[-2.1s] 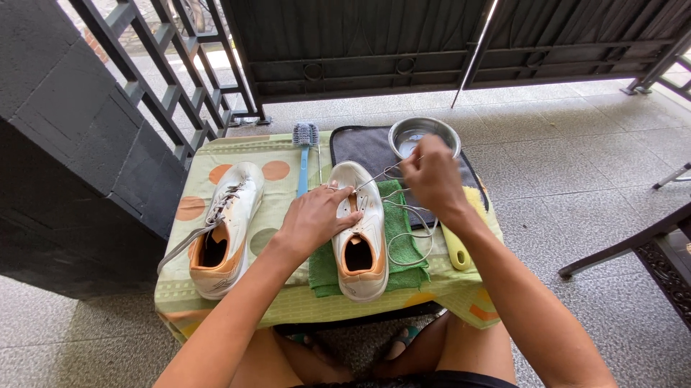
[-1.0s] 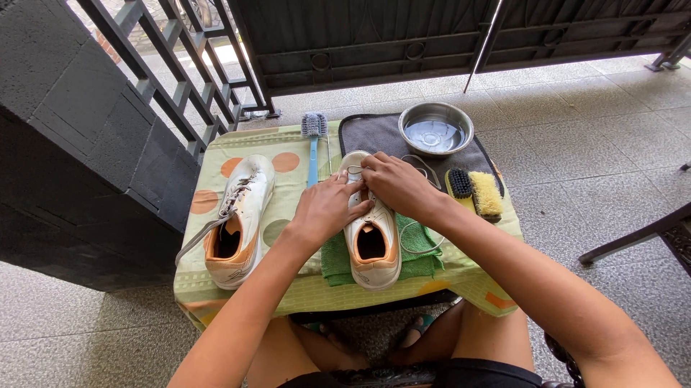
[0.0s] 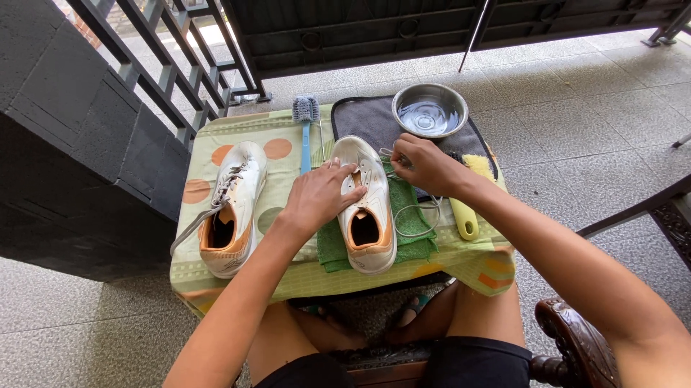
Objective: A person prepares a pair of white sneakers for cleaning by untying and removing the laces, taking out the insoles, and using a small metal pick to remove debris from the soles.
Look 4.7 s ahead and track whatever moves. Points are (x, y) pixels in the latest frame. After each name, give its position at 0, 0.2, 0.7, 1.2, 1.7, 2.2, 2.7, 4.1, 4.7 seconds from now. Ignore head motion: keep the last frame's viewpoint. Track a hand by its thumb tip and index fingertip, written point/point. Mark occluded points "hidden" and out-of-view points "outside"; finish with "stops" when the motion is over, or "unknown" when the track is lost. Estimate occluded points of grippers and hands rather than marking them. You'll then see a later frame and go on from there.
white sneaker with orange collar: (364, 205) (366, 204) (368, 203) (370, 204) (370, 204) (375, 216) (376, 205) (381, 196) (368, 202)
gray shoelace: (412, 200) (415, 193) (417, 200) (350, 76) (282, 211) stops
thin metal pick: (322, 138) (322, 138) (322, 138) (322, 138) (322, 138) (322, 138) hidden (421, 155) (440, 135)
left hand: (367, 184)/(356, 169) (367, 185)/(355, 166) (368, 178)/(356, 158) (346, 135)/(362, 117) (261, 189)/(262, 174) (385, 220)/(373, 212) (392, 234)/(367, 228) (370, 220)/(372, 177) (344, 134)/(360, 138)
right hand: (394, 168)/(398, 162) (403, 149)/(402, 149) (416, 185)/(397, 169) (329, 35)/(327, 23) (290, 186)/(278, 151) (325, 138)/(322, 139) (322, 136)/(325, 144) (398, 149)/(400, 146) (429, 106)/(409, 100)

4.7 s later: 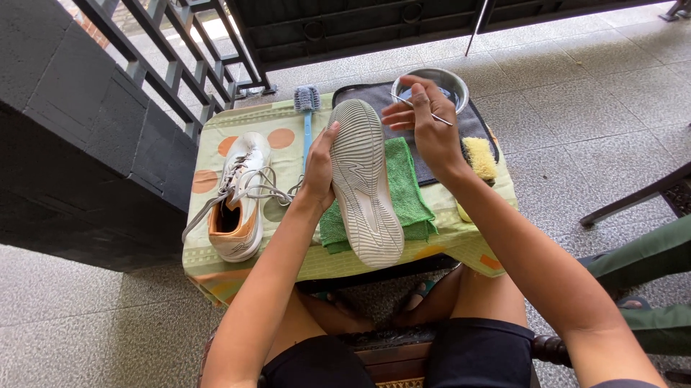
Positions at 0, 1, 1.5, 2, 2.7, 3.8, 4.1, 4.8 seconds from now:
white sneaker with orange collar: (364, 183) (356, 140) (371, 179) (379, 245) (373, 243) (375, 249) stops
thin metal pick: (425, 112) (409, 95) (412, 135) (431, 197) (414, 202) (410, 208) stops
left hand: (338, 118)/(354, 122) (336, 69)/(344, 79) (349, 111)/(353, 111) (350, 185)/(354, 182) (354, 187)/(356, 182) (354, 199)/(353, 189) (357, 199)/(357, 188) (348, 201)/(347, 192)
right hand: (419, 86)/(399, 81) (372, 67)/(362, 82) (375, 122)/(374, 109) (396, 188)/(389, 196) (380, 198)/(377, 196) (382, 206)/(378, 207) stops

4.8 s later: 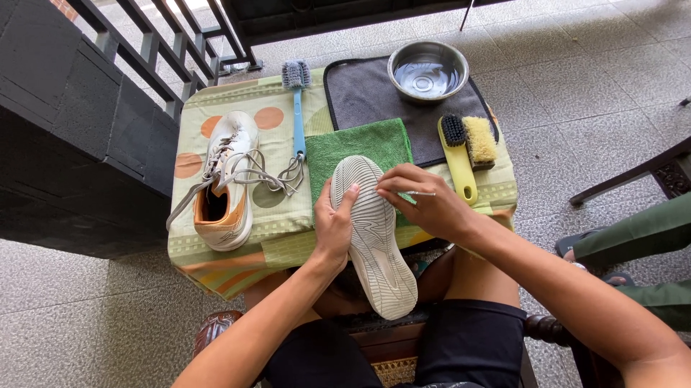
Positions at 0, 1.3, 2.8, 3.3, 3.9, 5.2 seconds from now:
thin metal pick: (413, 193) (413, 186) (425, 199) stops
left hand: (343, 186)/(342, 176) (354, 185)/(354, 178) (364, 176)/(348, 156) stops
right hand: (380, 191)/(374, 191) (383, 188)/(378, 189) (392, 208)/(390, 213) stops

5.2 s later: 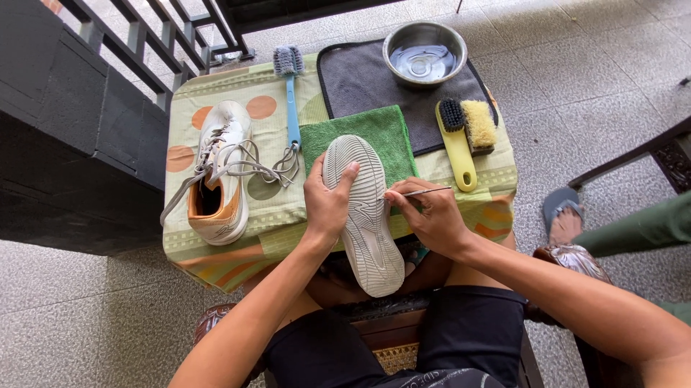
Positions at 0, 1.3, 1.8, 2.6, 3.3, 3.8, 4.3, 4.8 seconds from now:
thin metal pick: (423, 192) (410, 227) (406, 230) (408, 165) (406, 165) (401, 145) (402, 146) (399, 155)
left hand: (359, 163)/(344, 148) (355, 162)/(331, 139) (357, 163)/(333, 139) (344, 157)/(334, 139) stops
right hand: (390, 193)/(386, 203) (376, 231)/(377, 232) (378, 230)/(381, 233) (373, 171)/(368, 173) (372, 171)/(368, 174) (367, 152)/(363, 157) (371, 153)/(367, 158) (369, 158)/(366, 163)

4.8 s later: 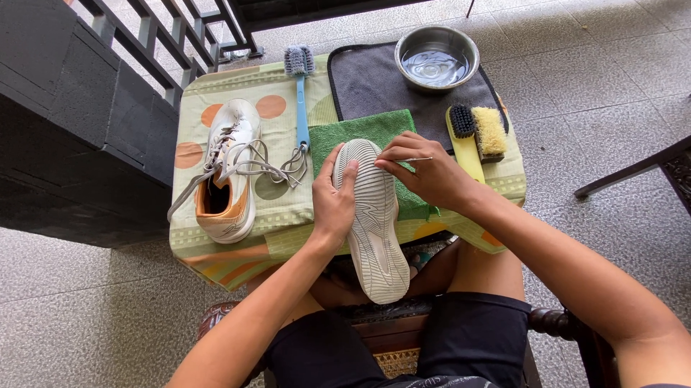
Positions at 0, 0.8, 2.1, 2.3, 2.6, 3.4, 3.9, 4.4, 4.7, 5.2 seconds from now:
thin metal pick: (410, 161) (409, 157) (433, 130) (429, 133) (424, 150) (418, 175) (420, 165) (416, 161) stops
left hand: (353, 161)/(344, 143) (351, 160)/(347, 147) (352, 177)/(350, 159) (351, 174)/(350, 157) (342, 163)/(343, 150) (350, 163)/(347, 150) stops
right hand: (379, 162)/(377, 166) (373, 170)/(370, 169) (391, 142)/(389, 149) (388, 142)/(385, 147) (383, 162)/(381, 165) (385, 182)/(385, 186) (386, 176)/(386, 181) (385, 172)/(385, 177) (375, 173)/(376, 178) (376, 173)/(376, 179)

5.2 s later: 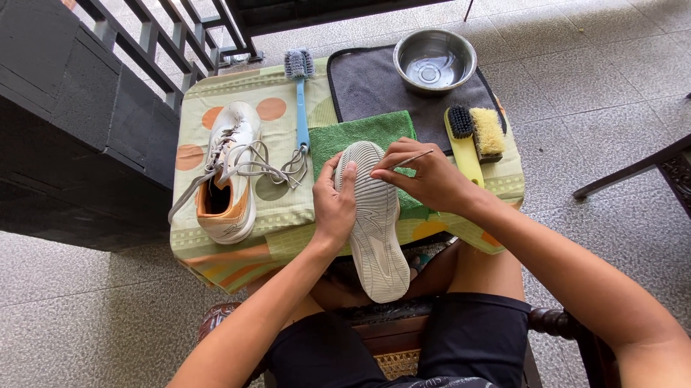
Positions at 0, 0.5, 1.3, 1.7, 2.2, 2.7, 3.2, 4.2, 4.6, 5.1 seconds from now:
white sneaker with orange collar: (374, 221) (373, 222) (374, 222) (374, 221) (375, 223) (376, 223) (373, 223) (369, 185) (364, 184) (358, 185)
thin metal pick: (410, 160) (413, 156) (416, 154) (413, 182) (419, 178) (419, 170) (333, 106) (330, 93) stops
yellow-bristled block brush: (488, 134) (488, 134) (488, 134) (488, 134) (488, 134) (488, 134) (488, 134) (503, 139) (510, 128) (483, 9)
left hand: (349, 162)/(347, 150) (350, 162)/(348, 150) (350, 162)/(348, 151) (350, 162)/(348, 150) (351, 161)/(349, 151) (351, 162)/(348, 150) (350, 160)/(350, 150) (347, 102)/(349, 112) (358, 123)/(327, 114) (358, 157)/(331, 135)
right hand: (376, 172)/(376, 178) (382, 169)/(381, 174) (383, 171)/(386, 176) (390, 199)/(391, 204) (390, 197)/(394, 204) (395, 192)/(396, 198) (332, 101)/(330, 100) (479, 130)/(490, 114) (480, 137)/(496, 110) (479, 29)/(496, 25)

